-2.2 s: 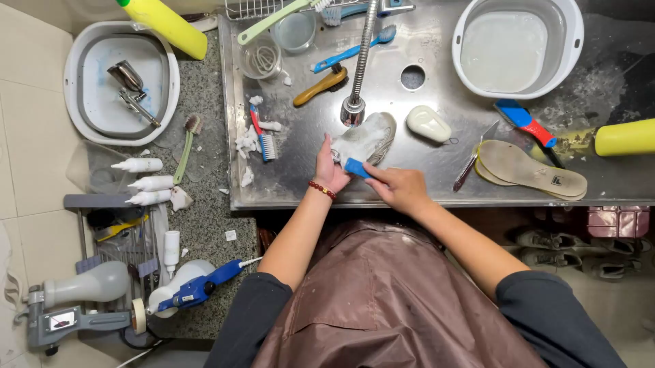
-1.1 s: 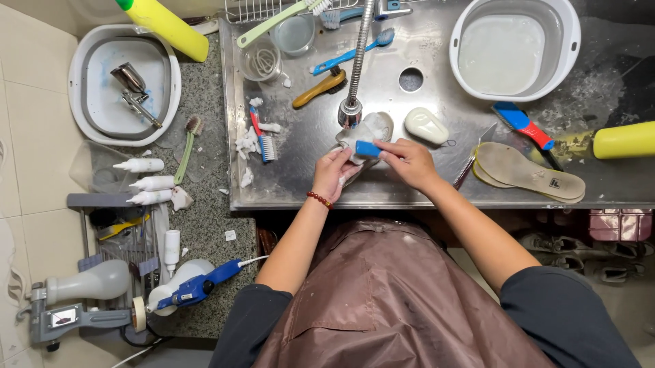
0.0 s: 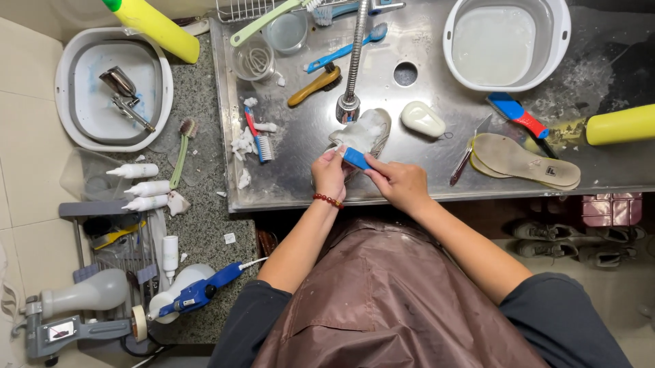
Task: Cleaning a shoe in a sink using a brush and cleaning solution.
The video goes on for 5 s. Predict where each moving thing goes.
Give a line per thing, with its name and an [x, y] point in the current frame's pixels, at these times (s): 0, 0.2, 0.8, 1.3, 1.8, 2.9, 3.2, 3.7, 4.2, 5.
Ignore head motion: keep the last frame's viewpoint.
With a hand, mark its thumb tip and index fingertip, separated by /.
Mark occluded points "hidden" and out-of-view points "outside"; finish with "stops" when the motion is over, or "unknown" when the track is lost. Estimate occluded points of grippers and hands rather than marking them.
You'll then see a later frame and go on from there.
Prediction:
soapy white sneaker: [360, 139] [356, 142] [353, 137] [346, 144] [339, 143] [330, 146] [331, 145] [337, 145] [334, 148] [341, 154]
blue and red scrub brush: [360, 160] [367, 149] [365, 151] [366, 142] [356, 149] [344, 151] [344, 152] [343, 162] [357, 146] [335, 145]
left hand: [342, 146]/[350, 149] [346, 149]/[352, 150] [344, 148]/[348, 148] [352, 158]/[352, 158] [336, 145]/[345, 143] [325, 144]/[332, 138] [327, 144]/[335, 138] [330, 143]/[340, 139] [333, 147]/[341, 141] [341, 171]/[349, 160]
right hand: [368, 173]/[366, 158] [373, 160]/[372, 146] [372, 165]/[372, 148] [369, 155]/[373, 142] [358, 162]/[362, 148] [344, 164]/[350, 151] [346, 165]/[351, 152] [345, 177]/[349, 160] [358, 158]/[363, 145] [340, 157]/[341, 143]

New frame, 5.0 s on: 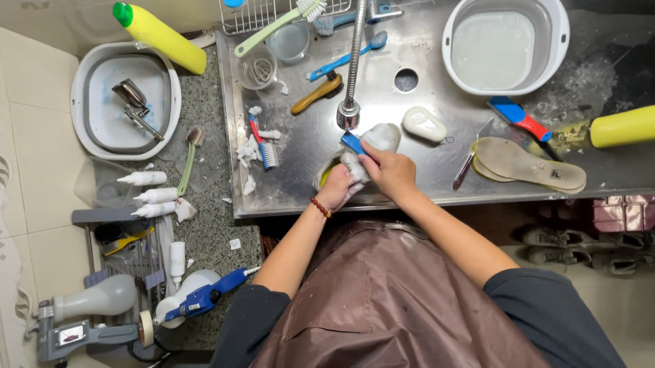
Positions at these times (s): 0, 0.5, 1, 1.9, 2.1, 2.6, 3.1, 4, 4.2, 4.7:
soapy white sneaker: [359, 156] [358, 161] [358, 159] [360, 163] stops
blue and red scrub brush: [355, 145] [377, 153] [365, 165] [367, 155] [358, 156] [367, 153] [368, 151] [374, 152] [366, 157] [380, 152]
left hand: [360, 173]/[368, 162] [348, 166]/[361, 158] [348, 159]/[358, 153] [352, 173]/[360, 161] [355, 171]/[361, 157] [360, 179]/[368, 162] [357, 165]/[362, 165] [357, 167]/[361, 166] [362, 168]/[364, 164] [357, 167]/[366, 152]
right hand: [361, 158]/[361, 143] [384, 163]/[383, 149] [372, 179]/[371, 163] [374, 166]/[374, 150] [366, 168]/[364, 153] [374, 166]/[372, 150] [379, 159]/[375, 144] [385, 153]/[379, 142] [377, 157]/[370, 146] [390, 157]/[386, 142]

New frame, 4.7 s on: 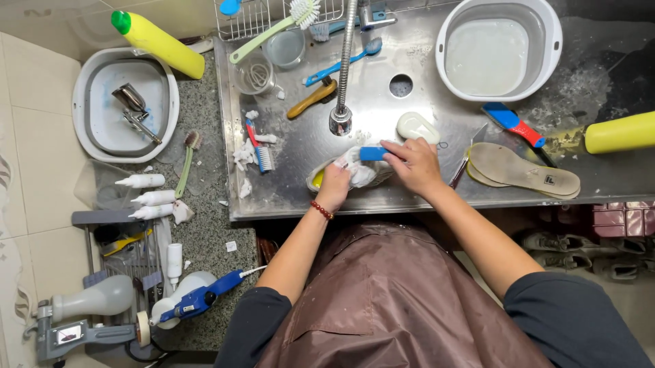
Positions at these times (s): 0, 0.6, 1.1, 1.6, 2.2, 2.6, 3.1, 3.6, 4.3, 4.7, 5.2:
blue and red scrub brush: [377, 154] [366, 148] [383, 146] [375, 153] [379, 147] [354, 160] [367, 153] [377, 156] [369, 140] [384, 134] [378, 144]
right hand: [386, 159]/[382, 145] [375, 154]/[367, 144] [392, 152]/[392, 140] [383, 160]/[383, 146] [386, 150]/[383, 139] [366, 160]/[360, 150] [377, 156]/[373, 145] [385, 160]/[383, 146] [372, 153]/[376, 138] [386, 144]/[390, 132] [382, 156]/[384, 143]

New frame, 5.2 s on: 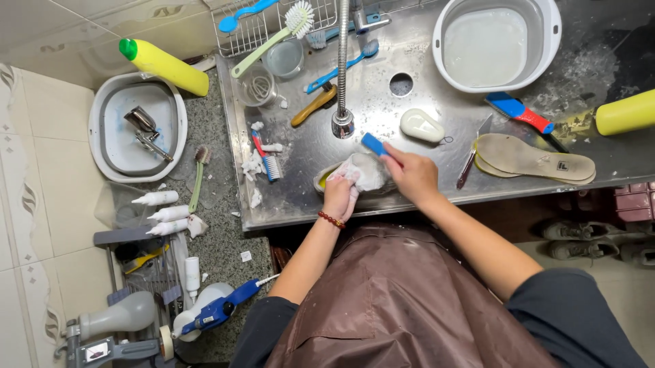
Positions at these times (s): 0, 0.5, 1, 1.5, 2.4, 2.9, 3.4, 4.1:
blue and red scrub brush: [377, 147] [371, 146] [380, 145] [386, 152] [378, 153] [375, 169] [377, 162] [380, 153]
left hand: [358, 173]/[360, 160] [356, 167]/[359, 161] [359, 166]/[358, 156] [360, 170]/[363, 164] [359, 168]/[365, 159] [355, 161]/[359, 150] [359, 163]/[364, 149] [358, 154]/[373, 150]
right hand: [382, 159]/[383, 145] [375, 157]/[378, 143] [384, 153]/[388, 138] [392, 158]/[386, 145] [384, 159]/[382, 143] [382, 176]/[383, 160] [379, 173]/[384, 157] [381, 166]/[386, 150]

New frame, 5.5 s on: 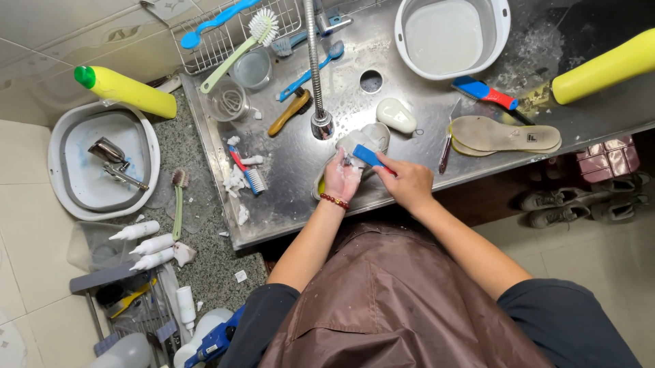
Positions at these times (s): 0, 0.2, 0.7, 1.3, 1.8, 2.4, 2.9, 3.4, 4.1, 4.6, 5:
blue and red scrub brush: [370, 157] [373, 164] [365, 138] [363, 148] [372, 154] [370, 145] [359, 152] [347, 150] [348, 160] [343, 155] [366, 141]
left hand: [340, 146]/[353, 139] [338, 143]/[348, 137] [356, 152]/[359, 153] [348, 147]/[350, 145] [342, 154]/[345, 153] [345, 151]/[356, 143] [333, 158]/[341, 146] [331, 158]/[340, 146] [323, 146]/[350, 139] [309, 145]/[345, 138] [314, 145]/[349, 138]
right hand: [375, 168]/[377, 155] [379, 175]/[381, 161] [371, 151]/[375, 137] [374, 164]/[374, 147] [379, 165]/[381, 149] [375, 156]/[377, 143] [364, 162]/[365, 150] [355, 162]/[354, 148] [355, 173]/[353, 159] [350, 168]/[348, 153] [368, 152]/[370, 140]

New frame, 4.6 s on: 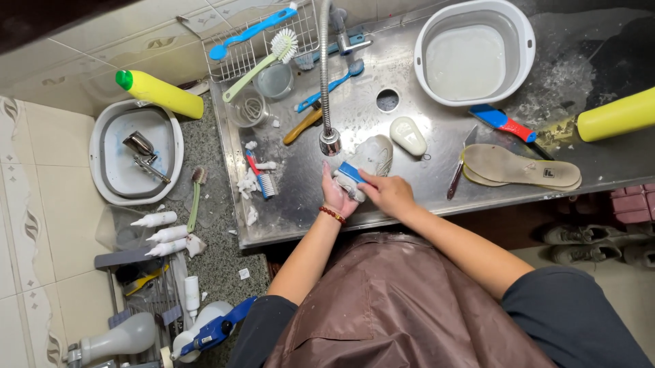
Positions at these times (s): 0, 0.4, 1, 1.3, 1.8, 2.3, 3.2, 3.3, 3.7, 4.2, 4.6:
soapy white sneaker: [364, 166] [363, 169] [354, 167] [349, 163] [342, 169] [352, 167] stops
blue and red scrub brush: [354, 174] [377, 162] [387, 154] [392, 140] [336, 108] [388, 151] [371, 163] [366, 171] [372, 161] [368, 167] [373, 161]
left hand: [322, 161]/[358, 157] [327, 162]/[362, 157] [336, 172]/[349, 157] [328, 173]/[340, 157] [328, 168]/[336, 160] [343, 179]/[345, 163] [352, 182]/[351, 165] stops
right hand: [359, 187]/[359, 172] [379, 173]/[382, 161] [390, 164]/[396, 152] [386, 153]/[392, 162] [325, 134]/[323, 123] [388, 163]/[399, 156] [373, 178]/[370, 162] [372, 177]/[373, 161] stops

